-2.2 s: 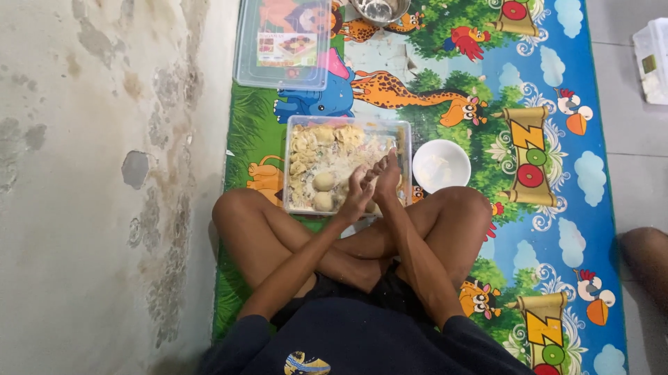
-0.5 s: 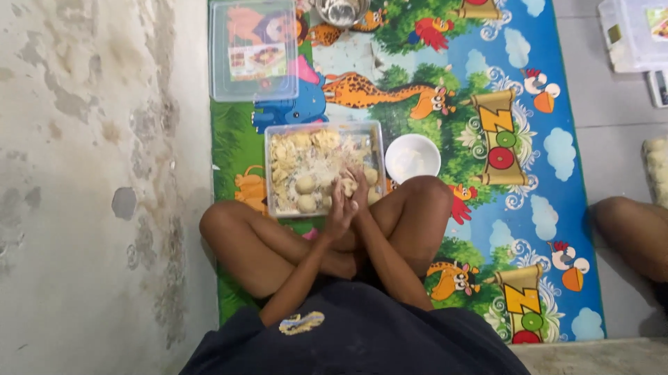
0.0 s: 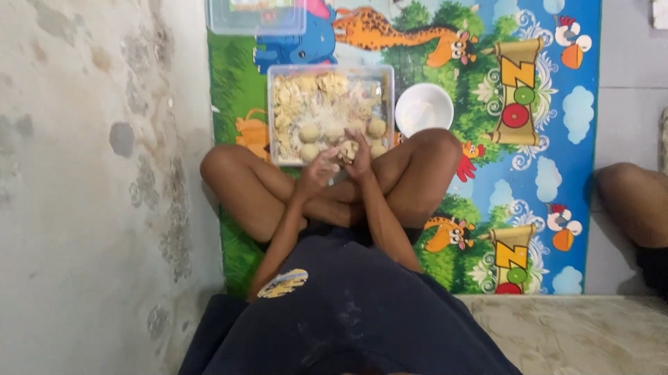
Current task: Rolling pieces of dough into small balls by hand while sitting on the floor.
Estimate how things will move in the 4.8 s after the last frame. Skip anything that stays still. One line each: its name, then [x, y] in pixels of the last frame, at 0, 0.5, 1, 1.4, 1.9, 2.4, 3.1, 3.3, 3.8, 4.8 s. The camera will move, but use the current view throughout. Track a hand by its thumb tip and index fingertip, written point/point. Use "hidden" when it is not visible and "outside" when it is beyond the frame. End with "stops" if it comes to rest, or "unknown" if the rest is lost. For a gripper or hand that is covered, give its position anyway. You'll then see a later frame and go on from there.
piece of pale dough: [348, 152] [345, 149] [338, 143] [335, 123] [336, 121] [331, 120] [324, 117] [319, 124] [328, 128] [328, 124]
left hand: [338, 168]/[333, 148] [309, 164]/[312, 155] [329, 153]/[322, 137] [335, 130]/[333, 119] [320, 118]/[322, 105] [319, 117]/[321, 111] [321, 123]/[318, 105] [311, 118]/[319, 117] [320, 123]/[303, 105] [318, 115]/[318, 103]
right hand: [360, 128]/[349, 129] [355, 129]/[345, 129] [350, 126]/[338, 121] [338, 126]/[335, 105] [333, 125]/[351, 129] [337, 123]/[343, 139] [330, 116]/[337, 135] [325, 128]/[337, 142] [326, 121]/[334, 137] [323, 123]/[335, 137]

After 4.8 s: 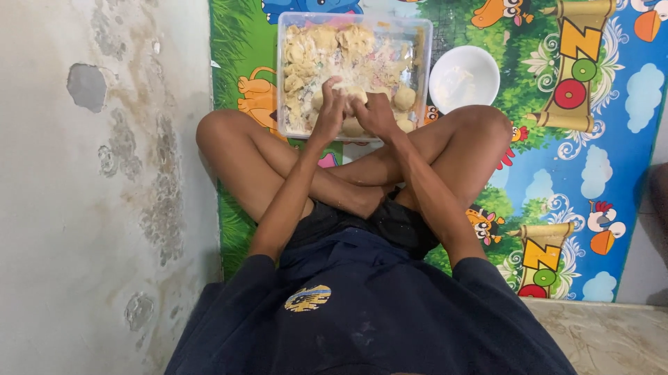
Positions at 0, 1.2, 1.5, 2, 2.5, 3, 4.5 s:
piece of pale dough: [354, 101] [345, 102] [343, 99] [350, 103] [350, 93] [338, 102] [342, 94]
left hand: [343, 90]/[342, 76] [335, 87]/[344, 88] [329, 83]/[342, 94] [341, 92]/[342, 95] [334, 92]/[350, 108] [326, 84]/[325, 97] [334, 85]/[332, 80]
right hand: [349, 100]/[361, 117] [349, 90]/[346, 68] [333, 109]/[345, 88] [356, 91]/[351, 117] [345, 100]/[357, 110] [349, 98]/[343, 115] [341, 101]/[341, 78]

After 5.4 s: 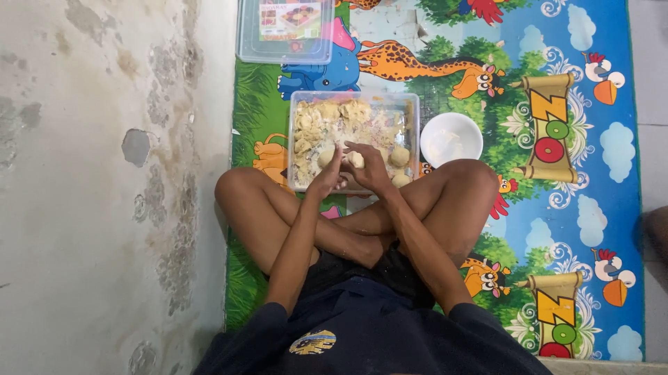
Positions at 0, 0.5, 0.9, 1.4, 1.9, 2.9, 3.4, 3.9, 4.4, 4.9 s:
piece of pale dough: [355, 159] [350, 159] [352, 157] [347, 156] [355, 159] [330, 157] [342, 154] [337, 165] [345, 153] [396, 148]
left hand: [339, 144]/[356, 160] [345, 152]/[345, 150] [342, 149]/[355, 158] [340, 147]/[349, 155] [350, 151]/[360, 163] [342, 155]/[338, 152] [333, 146]/[340, 153] [338, 164]/[331, 159] [335, 142]/[344, 139] [348, 155]/[351, 146]
right hand: [342, 162]/[343, 149] [340, 173]/[351, 127] [342, 166]/[344, 141] [338, 172]/[343, 139] [352, 155]/[346, 139] [357, 145]/[343, 134] [351, 154]/[348, 129] [357, 146]/[352, 133] [343, 156]/[346, 137] [390, 129]/[386, 144]

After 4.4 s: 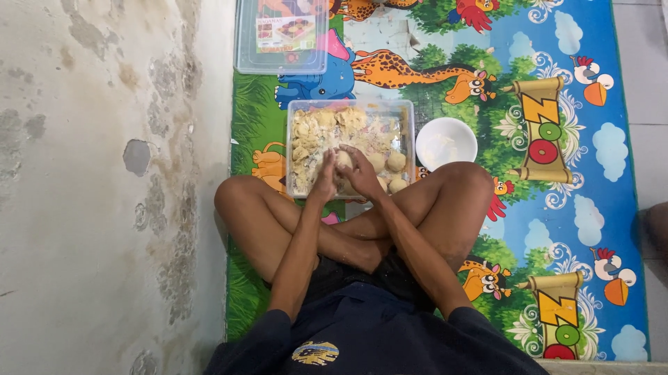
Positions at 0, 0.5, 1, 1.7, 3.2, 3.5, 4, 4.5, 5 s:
piece of pale dough: [343, 159] [393, 153] [325, 158] [333, 169] [370, 158] [372, 156] [373, 152] [367, 143] [392, 149]
left hand: [333, 149]/[342, 146] [346, 161]/[349, 153] [330, 146]/[328, 145] [327, 152]/[332, 160] [348, 168]/[346, 166] [337, 194]/[331, 194] [344, 181]/[340, 178] [353, 135]/[354, 145] [388, 117]/[389, 126]
right hand: [341, 162]/[343, 144] [387, 136]/[383, 150] [360, 152]/[340, 141] [344, 162]/[341, 152] [371, 144]/[366, 151] [363, 148]/[367, 145] [366, 155]/[371, 131] [391, 139]/[381, 132] [414, 136]/[399, 127]

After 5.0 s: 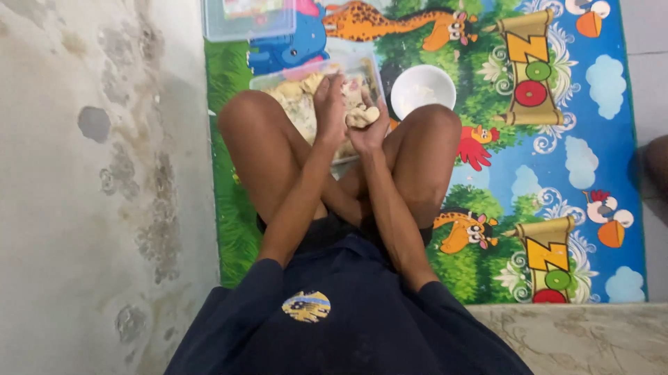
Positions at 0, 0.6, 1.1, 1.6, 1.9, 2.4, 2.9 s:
piece of pale dough: [361, 115] [341, 142] [321, 140] [315, 133] [338, 123] [430, 119] [412, 110]
white flour bowl: [423, 95] [423, 95] [423, 95] [423, 95] [423, 95] [434, 114] [426, 103]
left hand: [340, 76]/[343, 86] [336, 127]/[345, 131] [320, 120]/[322, 129] [310, 113]/[313, 123] [316, 107]/[322, 110] [306, 124]/[310, 118] [317, 126]/[319, 120]
right hand: [381, 99]/[365, 91] [337, 128]/[339, 106] [340, 120]/[334, 110] [314, 143]/[317, 118] [337, 130]/[345, 121] [434, 123]/[439, 116] [413, 108]/[417, 108]

